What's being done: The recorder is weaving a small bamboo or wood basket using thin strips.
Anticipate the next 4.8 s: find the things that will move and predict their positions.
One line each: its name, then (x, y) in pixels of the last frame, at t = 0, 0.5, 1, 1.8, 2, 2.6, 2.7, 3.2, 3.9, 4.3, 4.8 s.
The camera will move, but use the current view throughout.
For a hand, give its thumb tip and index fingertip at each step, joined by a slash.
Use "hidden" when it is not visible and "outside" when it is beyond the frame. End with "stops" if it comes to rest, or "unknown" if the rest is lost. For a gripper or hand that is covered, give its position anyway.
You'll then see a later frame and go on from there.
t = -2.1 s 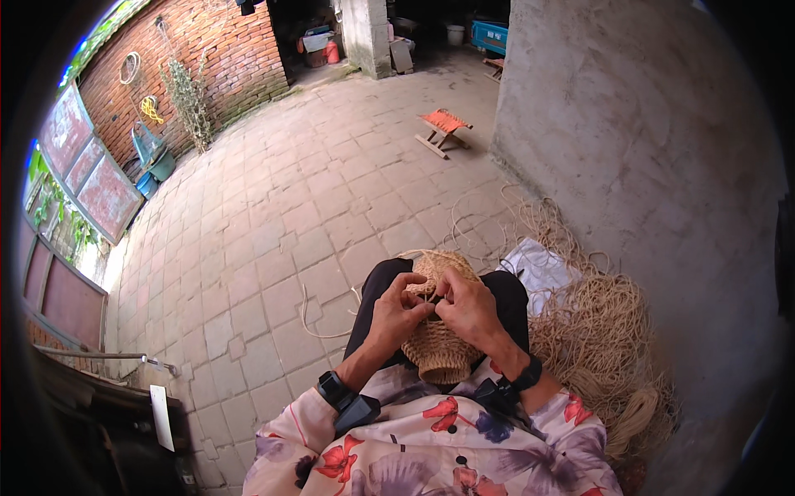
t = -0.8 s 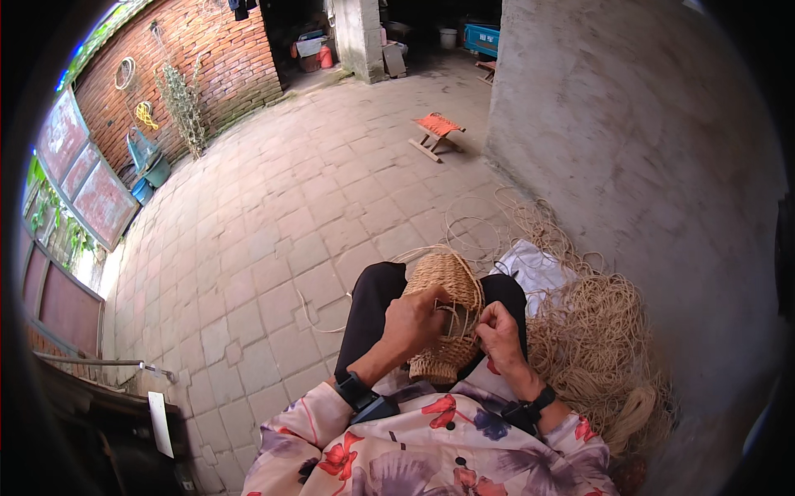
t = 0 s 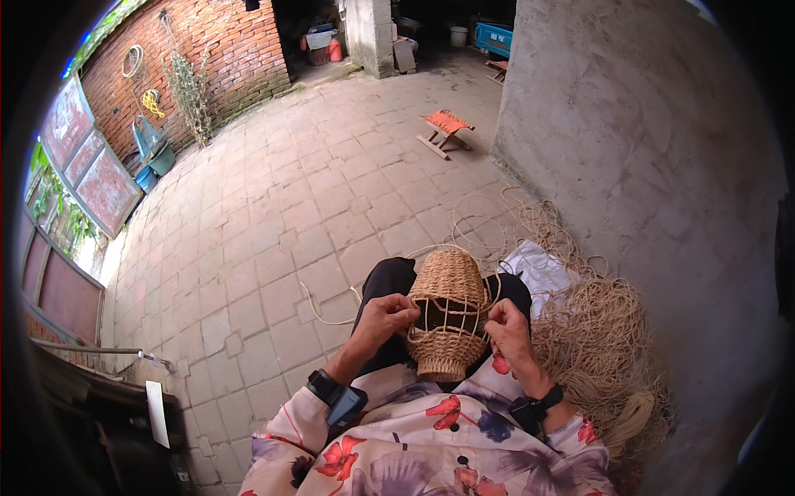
thin tan weaving strand: (429, 305) (434, 315) (348, 331) (379, 322) (384, 310) (395, 284) (393, 270) (437, 294) (391, 297) (456, 303) (473, 298)
left hand: (414, 309)/(413, 312) (419, 312)/(423, 302) (259, 323)/(258, 326) (397, 344)/(406, 343) (392, 314)/(406, 311) (434, 317)/(435, 310) (416, 314)/(415, 307) (431, 301)/(425, 291) (379, 276)/(380, 279) (428, 297)/(426, 293) (449, 304)/(450, 291)
right hand: (487, 325)/(493, 320) (491, 328)/(496, 325) (493, 325)/(499, 320) (474, 314)/(477, 308) (479, 316)/(483, 311) (483, 319)/(488, 316) (488, 315)/(493, 312) (500, 317)/(502, 314) stops

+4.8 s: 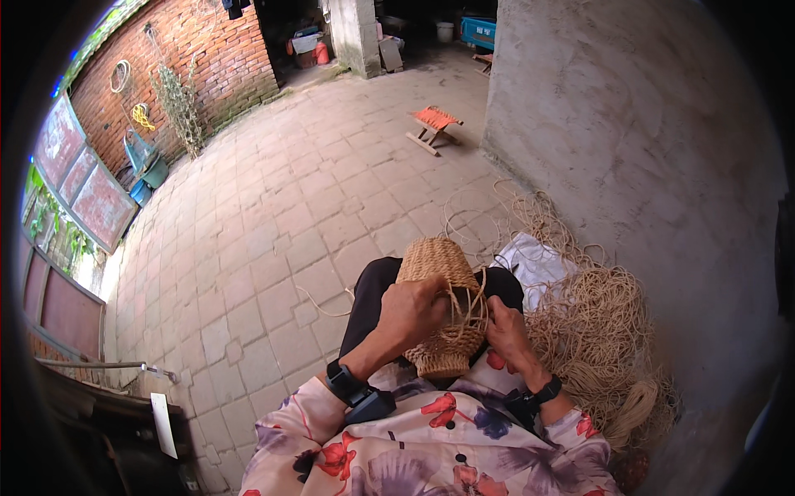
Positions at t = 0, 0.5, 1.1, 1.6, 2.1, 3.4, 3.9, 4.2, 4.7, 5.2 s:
thin tan weaving strand: (463, 295) (379, 307) (363, 302) (382, 302) (394, 280) (423, 298) (405, 299) (411, 310) (421, 304) (431, 288)
left hand: (439, 302)/(440, 289) (352, 320)/(357, 312) (322, 310)/(327, 307) (339, 331)/(346, 330) (377, 266)/(380, 253) (422, 306)/(423, 292) (391, 309)/(388, 309) (402, 303)/(402, 304) (410, 294)/(412, 297) (428, 296)/(422, 288)
right hand: (488, 316)/(490, 312) (486, 318)/(490, 312) (464, 299)/(464, 290) (505, 300)/(505, 297) (502, 310)/(502, 308) (486, 314)/(488, 312) (491, 316)/(495, 312) (495, 317)/(498, 313) (492, 317)/(494, 316) (491, 320)/(490, 317)

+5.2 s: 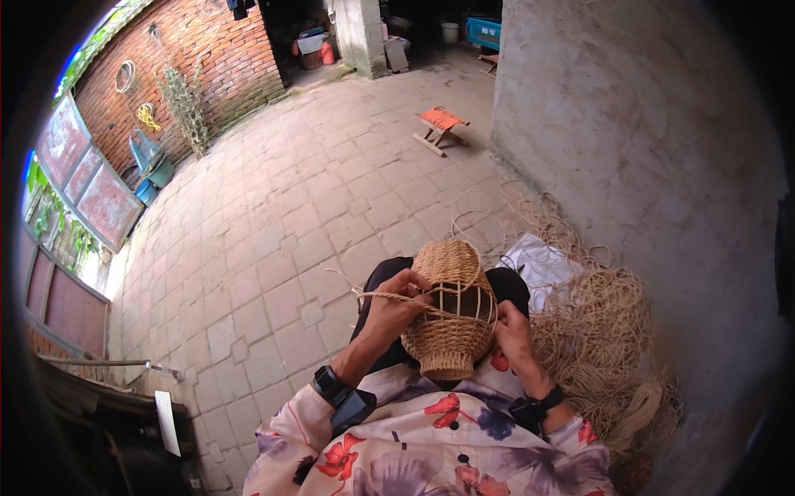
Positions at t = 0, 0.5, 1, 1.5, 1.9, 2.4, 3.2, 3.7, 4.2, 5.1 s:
thin tan weaving strand: (435, 290) (423, 302) (424, 297) (400, 299) (397, 296) (405, 297) (410, 303) (336, 350) (361, 323) (382, 277)
left hand: (431, 299)/(426, 291) (405, 318)/(400, 308) (411, 311)/(411, 304) (395, 304)/(391, 294) (387, 304)/(378, 304) (397, 306)/(395, 295) (404, 307)/(399, 293) (235, 323)/(229, 317) (372, 330)/(372, 321) (413, 297)/(421, 301)
right hand: (495, 322)/(494, 320) (496, 322)/(494, 319) (494, 324)/(493, 321) (497, 325)/(495, 321) (497, 323)/(496, 320) (506, 302)/(510, 297) (484, 307)/(486, 303) (491, 306)/(493, 304) (496, 314)/(499, 313) (494, 316)/(495, 315)

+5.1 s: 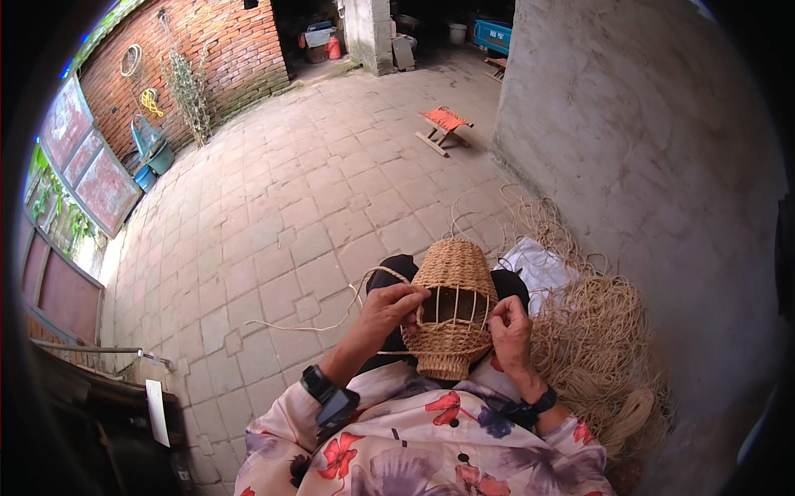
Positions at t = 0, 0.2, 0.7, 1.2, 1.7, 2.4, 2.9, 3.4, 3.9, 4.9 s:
thin tan weaving strand: (388, 272) (393, 268) (406, 306) (406, 301) (422, 244) (426, 302) (419, 298) (429, 311) (416, 306) (394, 299)
left hand: (417, 293)/(425, 298) (431, 300)/(430, 294) (397, 317)/(399, 310) (390, 313)/(391, 313) (405, 301)/(405, 308) (400, 309)/(397, 298) (400, 304)/(401, 313) (413, 306)/(411, 301) (398, 320)/(398, 312) (379, 305)/(376, 303)
right hand: (495, 316)/(497, 315) (494, 316)/(497, 315) (493, 317)/(497, 314) (468, 303)/(470, 294) (484, 312)/(487, 306) (493, 313)/(498, 310) (498, 318)/(501, 314) (494, 320)/(498, 317) stops

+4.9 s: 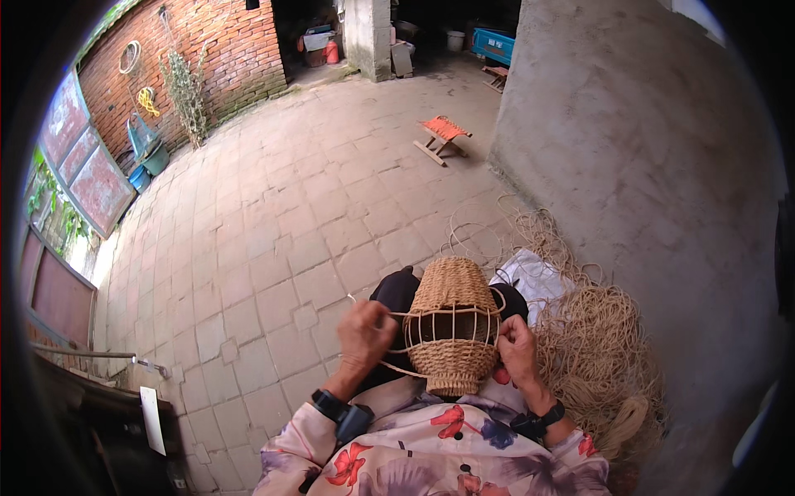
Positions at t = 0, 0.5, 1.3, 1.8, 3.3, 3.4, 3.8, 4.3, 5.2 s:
thin tan weaving strand: (400, 314) (423, 310) (381, 310) (428, 310) (392, 301) (393, 301) (363, 304) (394, 297) (373, 339)
left hand: (385, 319)/(382, 317) (413, 317)/(411, 312) (349, 311)/(345, 312) (420, 327)/(418, 315) (415, 323)/(422, 311) (418, 323)/(424, 311) (315, 309)/(312, 313) (414, 320)/(416, 310) (340, 335)/(338, 329)
right hand: (500, 335)/(501, 334) (501, 335)/(500, 333) (503, 338)/(505, 336) (505, 333)/(508, 330) (493, 330)/(494, 329) (493, 330)/(494, 329) (495, 325)/(497, 324) (492, 326)/(493, 323) (484, 312)/(493, 305)

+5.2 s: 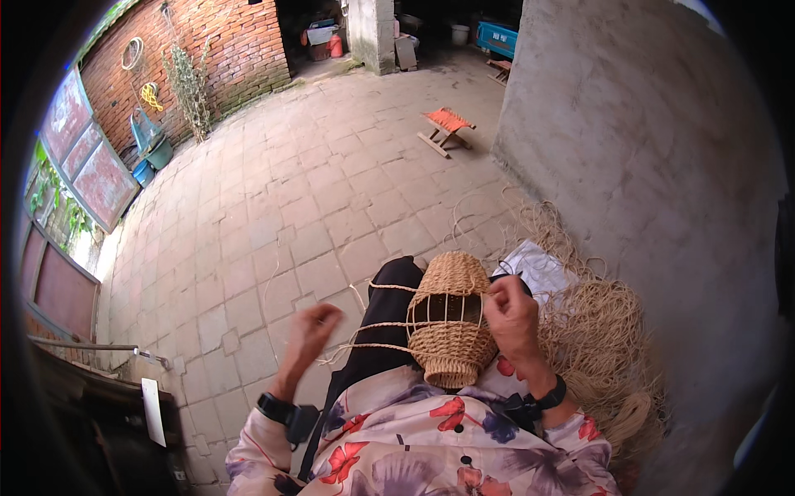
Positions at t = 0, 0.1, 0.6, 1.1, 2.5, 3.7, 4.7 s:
thin tan weaving strand: (373, 326) (390, 326) (397, 302) (399, 278) (442, 300) (390, 311) (411, 259)
left hand: (339, 322)/(338, 316) (388, 339)/(393, 337) (411, 310)/(421, 311) (448, 308)/(450, 300) (426, 316)/(425, 298) (348, 312)/(351, 313) (441, 309)/(438, 292)
right hand: (485, 298)/(494, 291) (467, 298)/(476, 290) (487, 310)/(491, 303) (490, 315)/(494, 309) (500, 320)/(503, 313) (459, 301)/(461, 294) (497, 313)/(500, 311)

